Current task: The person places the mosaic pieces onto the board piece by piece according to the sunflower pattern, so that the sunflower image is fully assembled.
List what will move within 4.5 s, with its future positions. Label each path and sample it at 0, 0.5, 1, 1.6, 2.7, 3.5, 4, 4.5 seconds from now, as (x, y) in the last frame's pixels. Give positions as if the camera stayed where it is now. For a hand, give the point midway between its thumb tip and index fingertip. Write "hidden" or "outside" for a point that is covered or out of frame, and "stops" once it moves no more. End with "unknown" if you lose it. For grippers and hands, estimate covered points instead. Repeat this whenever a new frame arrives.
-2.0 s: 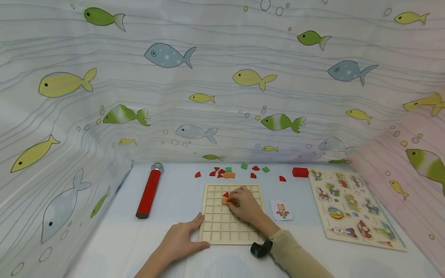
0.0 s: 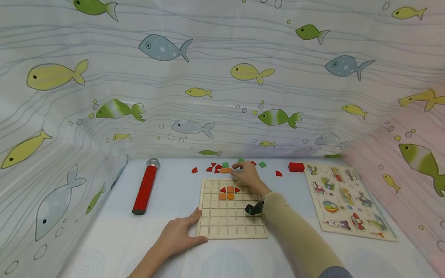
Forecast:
orange square tile: (229, 170) (229, 170) (229, 171) (228, 170) (239, 195) stops
right hand: (227, 171) (227, 171) (225, 171) (225, 171) (236, 198) stops

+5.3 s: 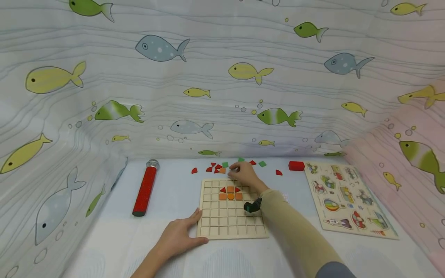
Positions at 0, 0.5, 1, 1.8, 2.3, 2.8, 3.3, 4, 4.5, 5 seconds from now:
orange square tile: (222, 171) (222, 171) (222, 171) (222, 171) (229, 188) (232, 204) stops
right hand: (225, 172) (222, 173) (218, 172) (218, 171) (226, 189) (228, 206) stops

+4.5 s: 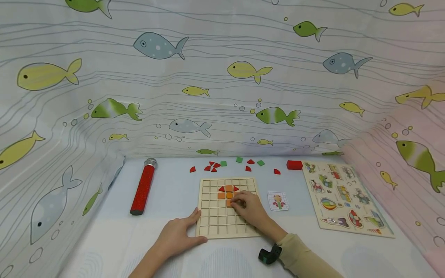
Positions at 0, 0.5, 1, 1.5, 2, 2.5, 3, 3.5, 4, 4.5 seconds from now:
red triangle tile: (214, 170) (214, 170) (214, 170) (214, 170) (214, 169) (213, 169) (213, 169) (217, 177) (237, 197) (238, 201)
right hand: (227, 205) (226, 204) (224, 183) (215, 171) (209, 170) (208, 170) (208, 171) (213, 179) (233, 200) (234, 203)

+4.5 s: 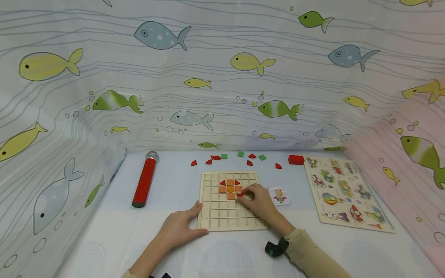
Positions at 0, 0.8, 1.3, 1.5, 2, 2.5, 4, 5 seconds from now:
right hand: (235, 197) (236, 196) (235, 196) (235, 196) (235, 196) (237, 185) (208, 158) (208, 156)

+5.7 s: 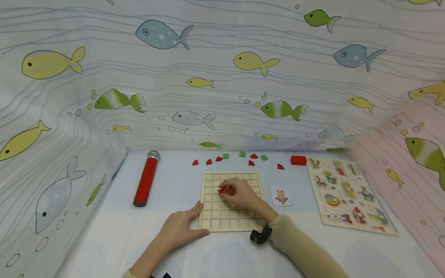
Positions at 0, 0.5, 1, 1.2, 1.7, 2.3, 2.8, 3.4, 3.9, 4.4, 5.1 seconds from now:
right hand: (216, 193) (218, 198) (219, 196) (219, 196) (220, 196) (220, 196) (226, 186) (235, 175) (249, 160) (262, 157) (263, 158)

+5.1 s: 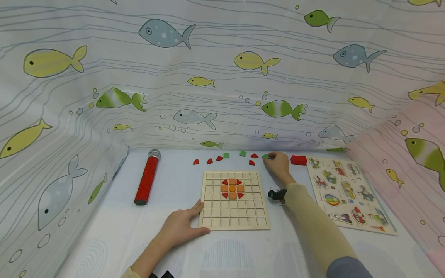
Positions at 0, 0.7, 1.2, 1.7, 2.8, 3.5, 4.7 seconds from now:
green square tile: (266, 157) (249, 170) (236, 200) (235, 206) stops
right hand: (263, 157) (246, 172) (234, 202) (232, 209) (230, 206) (232, 201) (241, 152)

